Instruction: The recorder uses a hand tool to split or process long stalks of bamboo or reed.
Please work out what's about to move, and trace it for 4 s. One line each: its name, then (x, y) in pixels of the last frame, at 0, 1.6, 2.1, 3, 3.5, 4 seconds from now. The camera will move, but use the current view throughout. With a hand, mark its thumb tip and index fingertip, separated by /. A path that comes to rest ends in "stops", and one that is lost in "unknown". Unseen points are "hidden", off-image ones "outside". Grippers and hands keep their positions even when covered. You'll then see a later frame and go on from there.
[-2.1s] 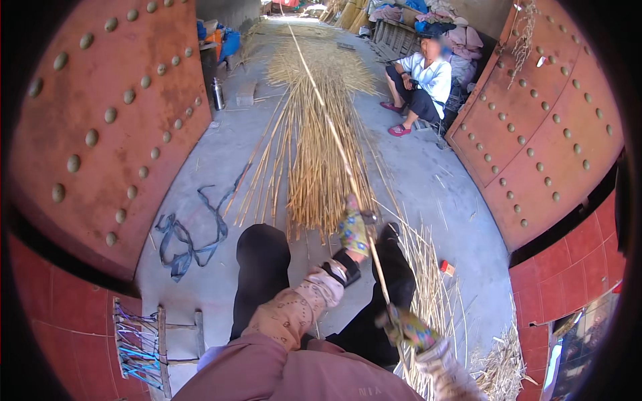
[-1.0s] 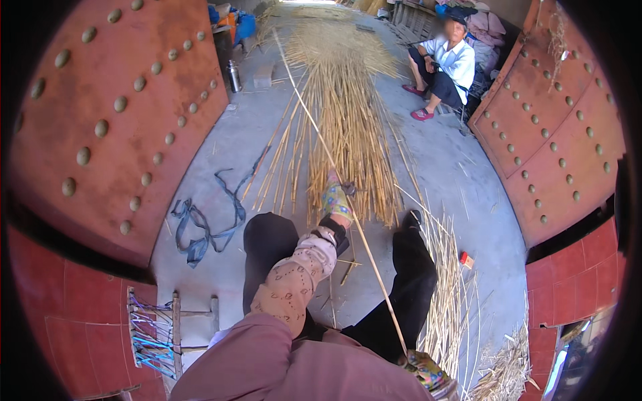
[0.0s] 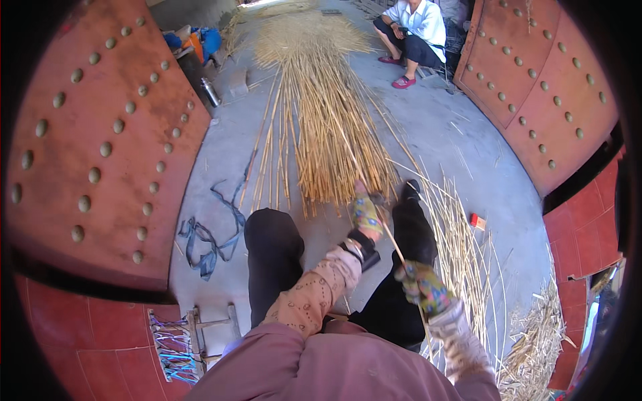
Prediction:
wooden reed splitting tool: (376, 202) (276, 165) (270, 174) (393, 226) (367, 204) (314, 275)
long reed stalk: hidden hidden (310, 128) (373, 189) (397, 145) (301, 134)
left hand: (349, 183)/(365, 193) (256, 146)/(276, 158) (253, 158)/(272, 169) (390, 205)/(401, 218) (361, 176)/(382, 200) (297, 243)/(319, 248)
right hand: (411, 271)/(402, 280) (347, 190)/(344, 189) (331, 169)/(326, 170) (435, 355)/(428, 354) (460, 312)/(453, 308) (303, 120)/(289, 135)

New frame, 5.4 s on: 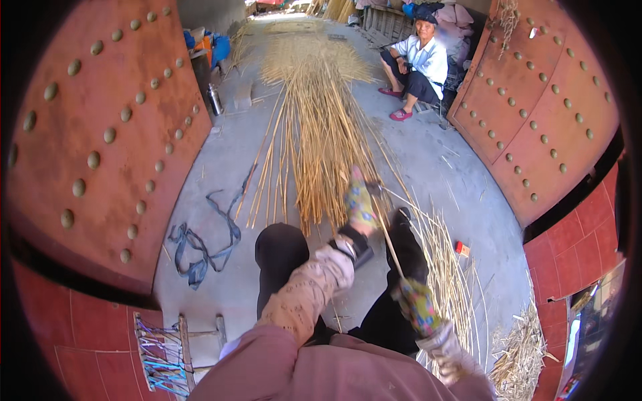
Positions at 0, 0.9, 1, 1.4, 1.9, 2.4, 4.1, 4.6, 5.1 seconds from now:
wooden reed splitting tool: (372, 188) (348, 193) (360, 213) (336, 193) (357, 216) (385, 227) (316, 192) (333, 220) (343, 269)
long reed stalk: (356, 165) (344, 196) (357, 212) (337, 206) (364, 233) (394, 258) hidden hidden hidden
long reed stalk: hidden hidden hidden hidden hidden hidden hidden (351, 175) (343, 205)
left hand: (357, 167)/(376, 183) (329, 178)/(346, 189) (343, 197)/(359, 207) (320, 180)/(333, 191) (348, 201)/(361, 214) (371, 208)/(383, 221) (301, 171)/(315, 187) (325, 195)/(337, 211) (330, 247)/(345, 259)
right hand: (409, 287)/(405, 294) (424, 353)/(417, 357) (416, 334)/(409, 338) (407, 336)/(402, 338) (405, 304)/(395, 308) (412, 304)/(403, 309) (363, 209)/(360, 210) (372, 227)/(366, 228) (361, 243)/(351, 243)

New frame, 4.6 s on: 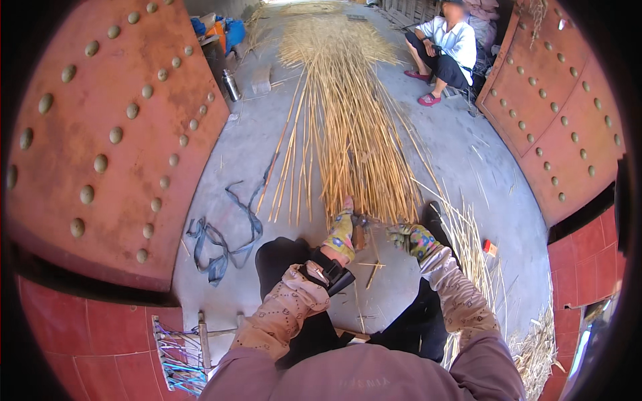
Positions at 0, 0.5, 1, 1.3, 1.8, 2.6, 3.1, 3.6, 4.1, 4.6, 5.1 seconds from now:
wooden reed splitting tool: (358, 225) (368, 279) (353, 311) (351, 296) (378, 275) (417, 253) (406, 240) (439, 267) (434, 271) (386, 225) (391, 230)
long reed stalk: (376, 170) (368, 207) (351, 212) (348, 217) (374, 222) (407, 233) (397, 230) (430, 235) (426, 249) (392, 240) (398, 251)
left hand: (348, 197)/(362, 214) (355, 255)/(371, 268) (336, 279)/(353, 292) (340, 276)/(354, 287) (374, 252)/(381, 268) (405, 235)/(414, 249) (396, 224)/(408, 240) (422, 247)/(431, 262) (419, 248)/(428, 263) (371, 212)/(385, 220) (374, 213)/(388, 225)
right hand: (398, 227)/(392, 228) (387, 248)/(376, 247) (355, 208)/(344, 214) (357, 219)/(346, 227) (379, 217)/(369, 219) (451, 362)/(444, 367) (442, 348)/(433, 352) (444, 311)/(437, 317) (443, 321)/(435, 330) (432, 370)/(424, 375) (427, 333)/(417, 341)

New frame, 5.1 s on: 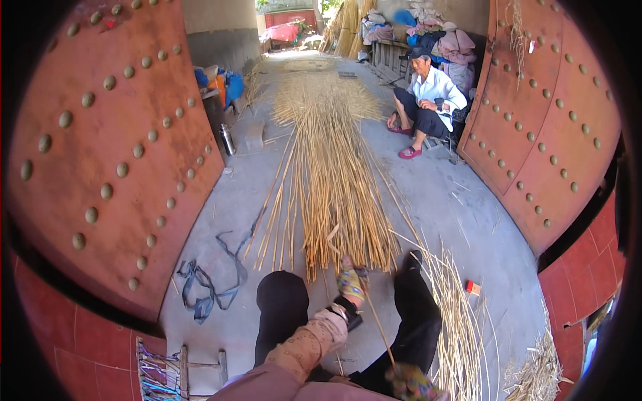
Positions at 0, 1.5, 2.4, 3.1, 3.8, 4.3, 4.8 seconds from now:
wooden reed splitting tool: (360, 273) (288, 225) (304, 244) (328, 318) (339, 341) (338, 341) (325, 341)
long reed stalk: hidden hidden (358, 217) (332, 255) (346, 266) (357, 267) (333, 274)
left hand: (344, 258)/(358, 269) (270, 211)/(285, 218) (270, 226)/(290, 243) (322, 295)/(339, 313) (332, 316)/(342, 336) (338, 333)/(340, 330) (316, 321)/(333, 337)
right hand: (397, 366)/(388, 375) (468, 358)/(477, 345) (353, 259)/(348, 263) (344, 294)/(340, 298) (343, 285)/(342, 289) (358, 286)/(353, 287) (332, 283)/(322, 282)

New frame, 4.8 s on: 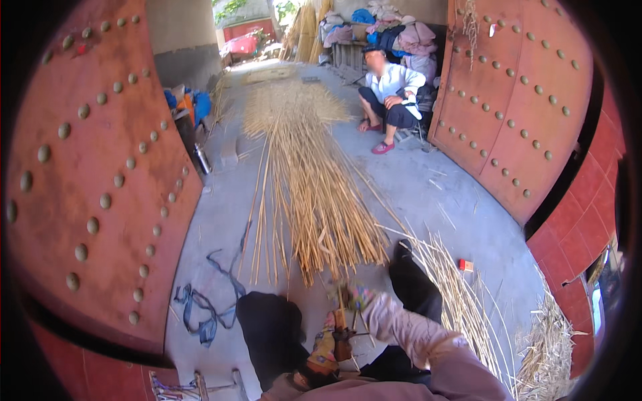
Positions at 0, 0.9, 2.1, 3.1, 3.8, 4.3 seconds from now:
wooden reed splitting tool: (341, 336) (335, 320) (368, 262) (394, 286) (381, 275) (347, 254)
long reed stalk: (335, 271) (322, 258) (361, 254) (382, 269) (376, 272) (360, 267)
left hand: (328, 318)/(347, 331) (332, 306)/(343, 312) (351, 253)/(361, 260) (380, 271)/(392, 284) (362, 261)/(379, 270) (336, 248)/(350, 253)
right hand: (335, 280)/(325, 280) (326, 257)/(316, 264) (413, 348)/(411, 360) (431, 361)/(425, 369) (430, 360)/(425, 366) (440, 366)/(431, 376)

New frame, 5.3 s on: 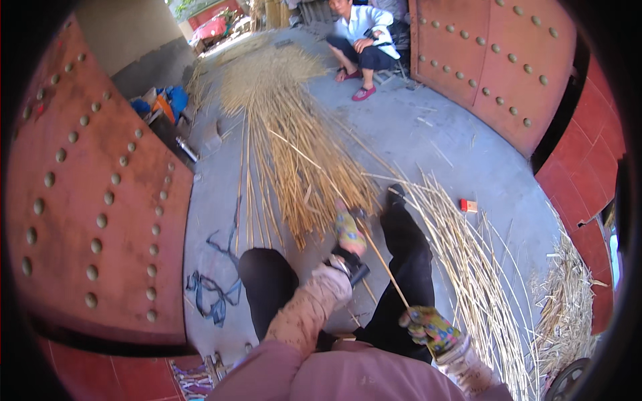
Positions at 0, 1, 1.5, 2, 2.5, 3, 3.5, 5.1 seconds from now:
wooden reed splitting tool: (356, 216) (286, 199) (269, 209) (257, 212) (251, 224) (257, 224) (254, 224) (296, 303)
long reed stalk: (351, 214) (388, 229) hidden hidden hidden hidden hidden hidden
long reed stalk: hidden hidden hidden hidden (345, 239) (321, 199) (313, 194) (275, 186)
left hand: (345, 205)/(362, 215) (261, 187)/(279, 189) (252, 196)/(267, 197) (225, 204)/(243, 211) (235, 209)/(256, 217) (237, 209)/(259, 216) (234, 210)/(256, 216) (282, 275)/(300, 294)
right hand: (416, 314)/(408, 324) (453, 324)/(443, 330) (510, 91)/outside (360, 218)/(359, 215) (345, 247)/(348, 247) (333, 223)/(332, 221) (341, 252)/(338, 250) (286, 172)/(277, 180)

